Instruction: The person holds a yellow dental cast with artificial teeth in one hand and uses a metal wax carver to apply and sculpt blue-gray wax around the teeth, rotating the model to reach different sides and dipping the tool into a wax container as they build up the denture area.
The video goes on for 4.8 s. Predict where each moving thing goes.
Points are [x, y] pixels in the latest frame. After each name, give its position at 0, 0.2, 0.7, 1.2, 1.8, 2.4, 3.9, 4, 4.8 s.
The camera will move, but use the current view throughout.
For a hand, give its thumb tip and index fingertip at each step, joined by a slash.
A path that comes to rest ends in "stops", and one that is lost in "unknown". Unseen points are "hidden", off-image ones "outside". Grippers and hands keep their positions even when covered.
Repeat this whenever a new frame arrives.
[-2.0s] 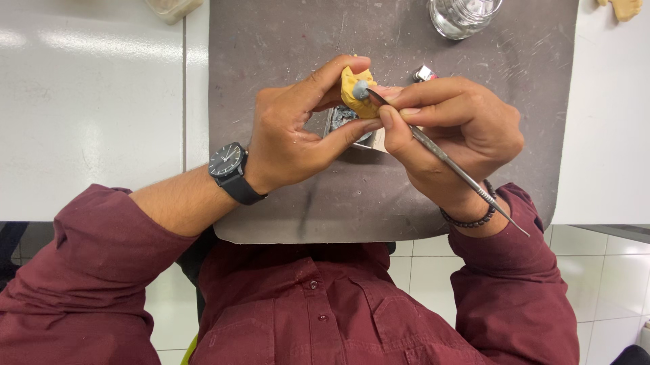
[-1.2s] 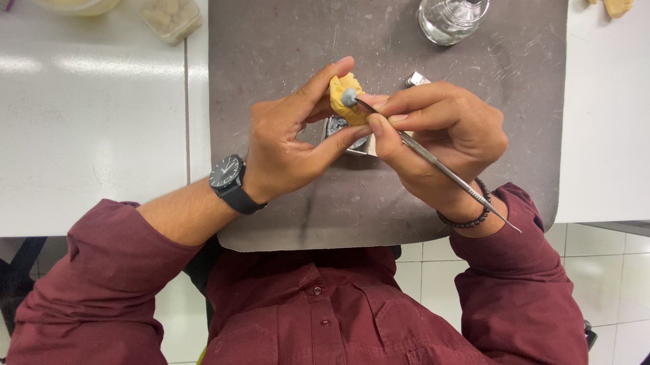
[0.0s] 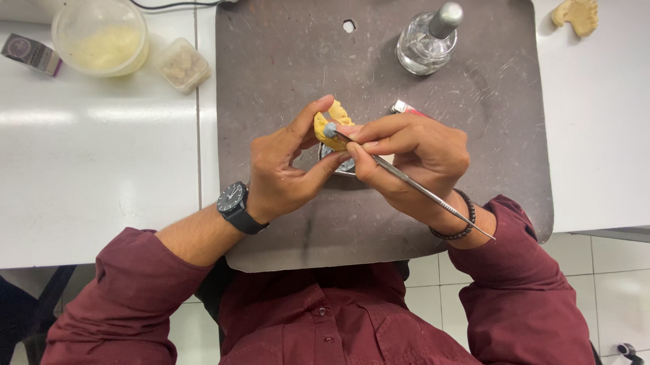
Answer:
right hand: [352, 146]/[370, 146] [348, 146]/[364, 144] [352, 142]/[365, 143] [356, 138]/[371, 141] [356, 146]/[370, 144] [356, 142]/[368, 136] stops

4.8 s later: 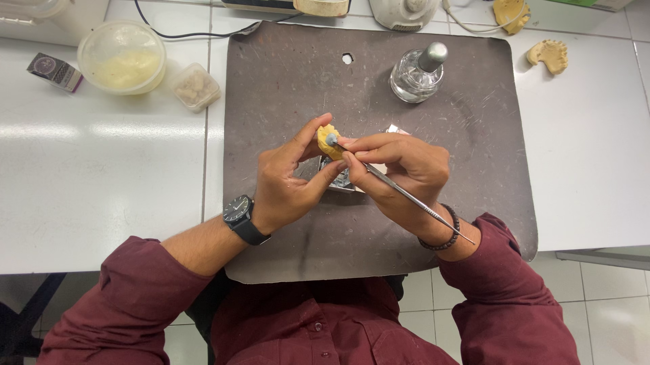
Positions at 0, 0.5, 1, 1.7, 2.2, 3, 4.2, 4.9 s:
yellow dental cast with blue wax: [330, 142] [329, 142] [331, 144] [314, 149] [321, 166] [321, 152] [318, 154] [321, 149]
metal wax carver: [404, 193] [401, 193] [402, 193] [423, 165] [441, 167] [436, 181] [420, 155] [414, 173]
left hand: [341, 165]/[326, 113] [341, 165]/[327, 113] [342, 165]/[328, 113] [297, 150]/[327, 110] [316, 160]/[326, 156] [356, 167]/[337, 154] [347, 165]/[330, 151] [347, 162]/[330, 151]
right hand: [348, 156]/[360, 155] [348, 158]/[360, 156] [348, 156]/[359, 155] [375, 122]/[373, 113] [400, 124]/[380, 139] [413, 176]/[389, 154] [369, 144]/[364, 135] [356, 156]/[368, 154]

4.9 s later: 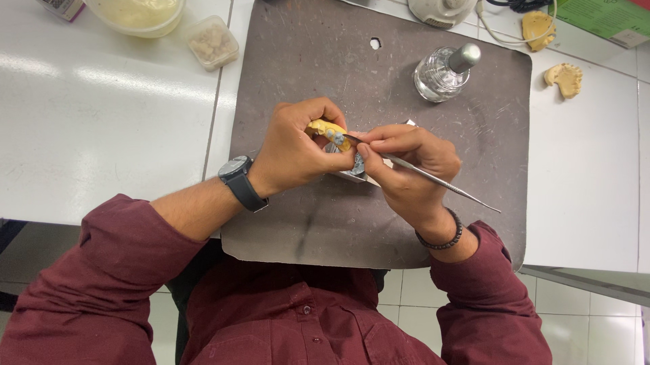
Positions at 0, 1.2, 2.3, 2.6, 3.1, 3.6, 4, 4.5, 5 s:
metal wax carver: [420, 172] [420, 176] [424, 179] [423, 180] [424, 180] [423, 187] [454, 180] [397, 201] [425, 199]
left hand: [355, 151]/[339, 137] [355, 151]/[339, 137] [359, 150]/[342, 135] [358, 152]/[343, 137] [359, 152]/[344, 138] [359, 154]/[342, 137] [368, 157]/[349, 135] [363, 146]/[346, 131] [363, 156]/[344, 131]
right hand: [365, 147]/[378, 146] [365, 149]/[378, 150] [367, 148]/[383, 151] [367, 150]/[381, 153] [365, 150]/[381, 153] [363, 155]/[379, 158] [412, 130]/[397, 129] [377, 157]/[354, 147] [401, 150]/[384, 140]

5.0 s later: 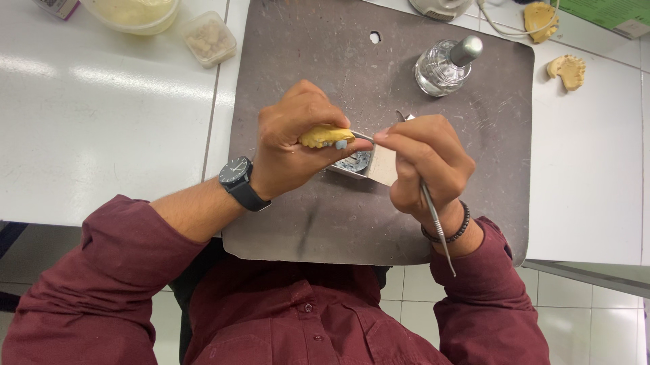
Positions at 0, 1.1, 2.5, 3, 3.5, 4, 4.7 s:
yellow dental cast with blue wax: [327, 137] [356, 123] [352, 131] stops
metal wax carver: [427, 195] [449, 145] [438, 174] [434, 181] stops
left hand: [363, 152]/[344, 127] [361, 153]/[354, 98] [358, 156]/[353, 111] stops
right hand: [402, 145]/[385, 135] [403, 117]/[401, 100] [375, 139]/[390, 143] stops

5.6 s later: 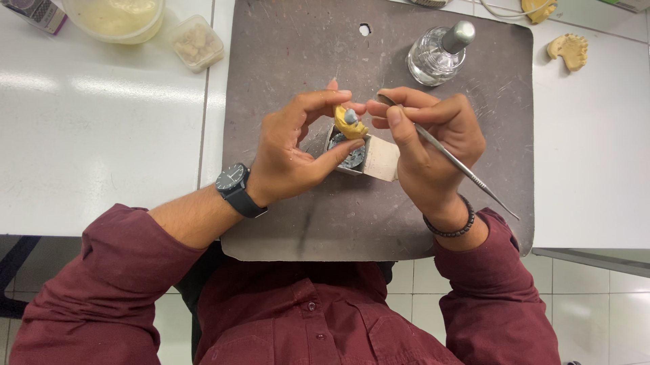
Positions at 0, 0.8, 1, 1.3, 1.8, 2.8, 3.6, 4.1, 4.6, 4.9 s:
yellow dental cast with blue wax: [349, 123] [328, 133] [328, 142] [325, 143] [325, 144] stops
metal wax carver: [449, 155] [430, 161] [422, 172] [421, 172] [426, 174] [429, 176] [436, 155] [426, 166] stops
left hand: [356, 147]/[347, 96] [313, 115]/[356, 91] [315, 122]/[350, 110] [317, 125]/[345, 111] [318, 128]/[346, 114] [314, 139]/[348, 117] [314, 118]/[342, 122] [319, 127]/[334, 143] stops
right hand: [398, 111]/[415, 115] [370, 124]/[385, 119] [356, 139]/[371, 134] [353, 147]/[368, 145] [354, 151]/[368, 150] [354, 157]/[367, 157] [369, 134]/[382, 129] [354, 145]/[371, 148] stops

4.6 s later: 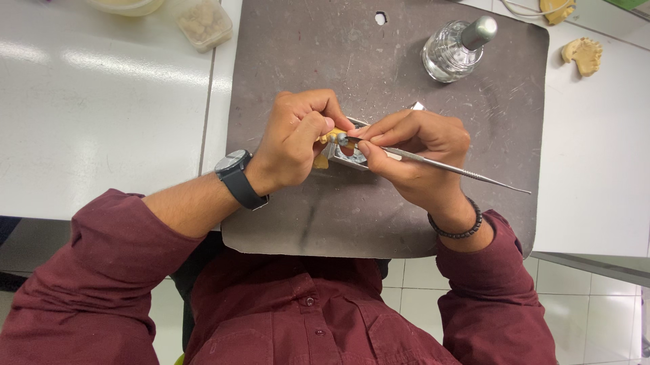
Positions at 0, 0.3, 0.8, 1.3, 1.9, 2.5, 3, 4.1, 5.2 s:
yellow dental cast with blue wax: [331, 141] [331, 141] [330, 142] [328, 134] [333, 136] [358, 92] [355, 100] [371, 101] [360, 100]
metal wax carver: [437, 164] [437, 166] [439, 170] [493, 152] [495, 151] [438, 142] [428, 141] [440, 142] [451, 151]
left hand: [326, 118]/[341, 135] [325, 122]/[341, 137] [323, 124]/[340, 138] [320, 96]/[344, 115] [335, 98]/[348, 113] [354, 99]/[353, 50] [359, 116]/[334, 83] [362, 117]/[354, 85] [367, 128]/[360, 98]
right hand: [361, 140]/[378, 145] [362, 142]/[378, 145] [363, 150]/[377, 150] [435, 109]/[414, 98] [478, 111]/[416, 112] [369, 119]/[387, 89] [365, 118]/[383, 88] [381, 116]/[399, 89] [392, 113]/[395, 97]

